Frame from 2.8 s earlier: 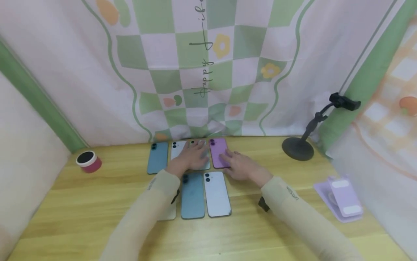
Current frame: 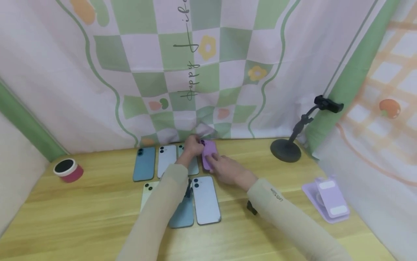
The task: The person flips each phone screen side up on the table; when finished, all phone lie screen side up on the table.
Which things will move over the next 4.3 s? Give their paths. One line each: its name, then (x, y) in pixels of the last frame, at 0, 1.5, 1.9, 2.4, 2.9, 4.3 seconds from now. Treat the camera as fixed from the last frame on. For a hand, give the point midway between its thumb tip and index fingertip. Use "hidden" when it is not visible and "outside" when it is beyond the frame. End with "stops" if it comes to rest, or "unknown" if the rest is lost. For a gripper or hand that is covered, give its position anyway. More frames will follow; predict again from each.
left hand: (209, 143) (220, 141) (224, 139) (220, 149) (221, 153) (195, 152)
right hand: (216, 162) (224, 152) (228, 156) (231, 160) (233, 158) (198, 164)

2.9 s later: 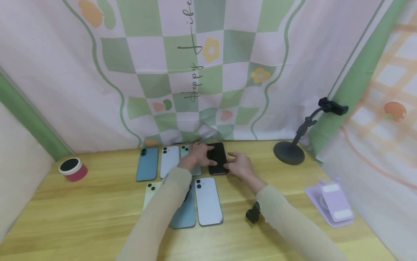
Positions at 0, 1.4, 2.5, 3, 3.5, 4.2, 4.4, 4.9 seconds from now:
left hand: (224, 154) (198, 153) (192, 149) (193, 144) (193, 146) (193, 141) (198, 139) (206, 137)
right hand: (235, 159) (201, 166) (198, 171) (198, 168) (198, 169) (206, 154) (207, 155) (210, 155)

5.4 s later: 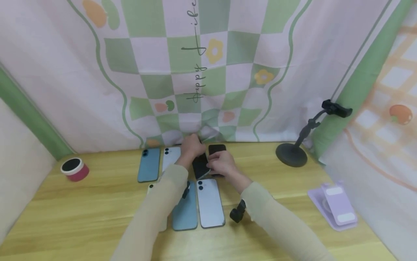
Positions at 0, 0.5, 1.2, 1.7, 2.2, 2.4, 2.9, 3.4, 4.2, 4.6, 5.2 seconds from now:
left hand: (210, 146) (206, 153) (204, 157) (203, 157) (198, 154) (189, 154) (179, 153) (178, 153) (178, 145) stops
right hand: (216, 162) (217, 163) (213, 160) (211, 162) (204, 161) (192, 166) (182, 171) (182, 175) (182, 170) (182, 170) (186, 161)

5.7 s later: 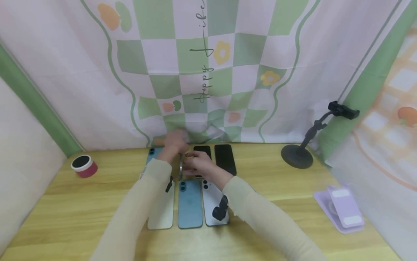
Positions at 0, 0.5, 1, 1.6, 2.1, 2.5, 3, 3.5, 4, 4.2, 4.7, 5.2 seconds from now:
left hand: (192, 146) (199, 144) (191, 153) (187, 157) (187, 158) (184, 155) (164, 153) (162, 153) (160, 149) (158, 149) (157, 151) (155, 148)
right hand: (193, 158) (198, 161) (200, 161) (192, 161) (190, 163) (188, 156) (171, 166) (163, 170) (166, 175) (166, 174) (166, 171) (165, 162)

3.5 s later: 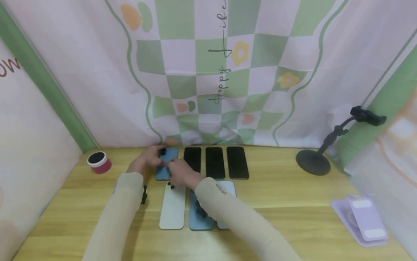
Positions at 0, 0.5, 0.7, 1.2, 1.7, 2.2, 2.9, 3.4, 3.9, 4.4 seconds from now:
left hand: (174, 153) (173, 149) (171, 148) (170, 151) (168, 148) (179, 147) (178, 154) (174, 157) (173, 159) (199, 164)
right hand: (175, 170) (178, 175) (177, 175) (178, 172) (177, 162) (177, 164) (183, 166) (177, 164) (173, 163) (203, 166)

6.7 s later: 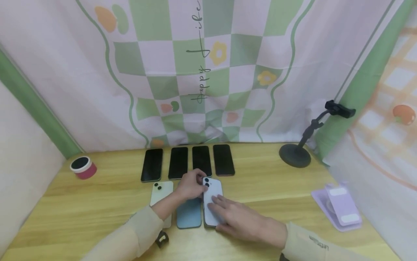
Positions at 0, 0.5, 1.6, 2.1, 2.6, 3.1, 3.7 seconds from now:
pale lavender phone: (213, 202) (212, 204) (223, 207) stops
left hand: (216, 183) (216, 184) (239, 180) (233, 196) (234, 197) (233, 198) (218, 188)
right hand: (221, 216) (223, 209) (237, 205) (242, 206) (238, 207) (237, 209) (223, 203)

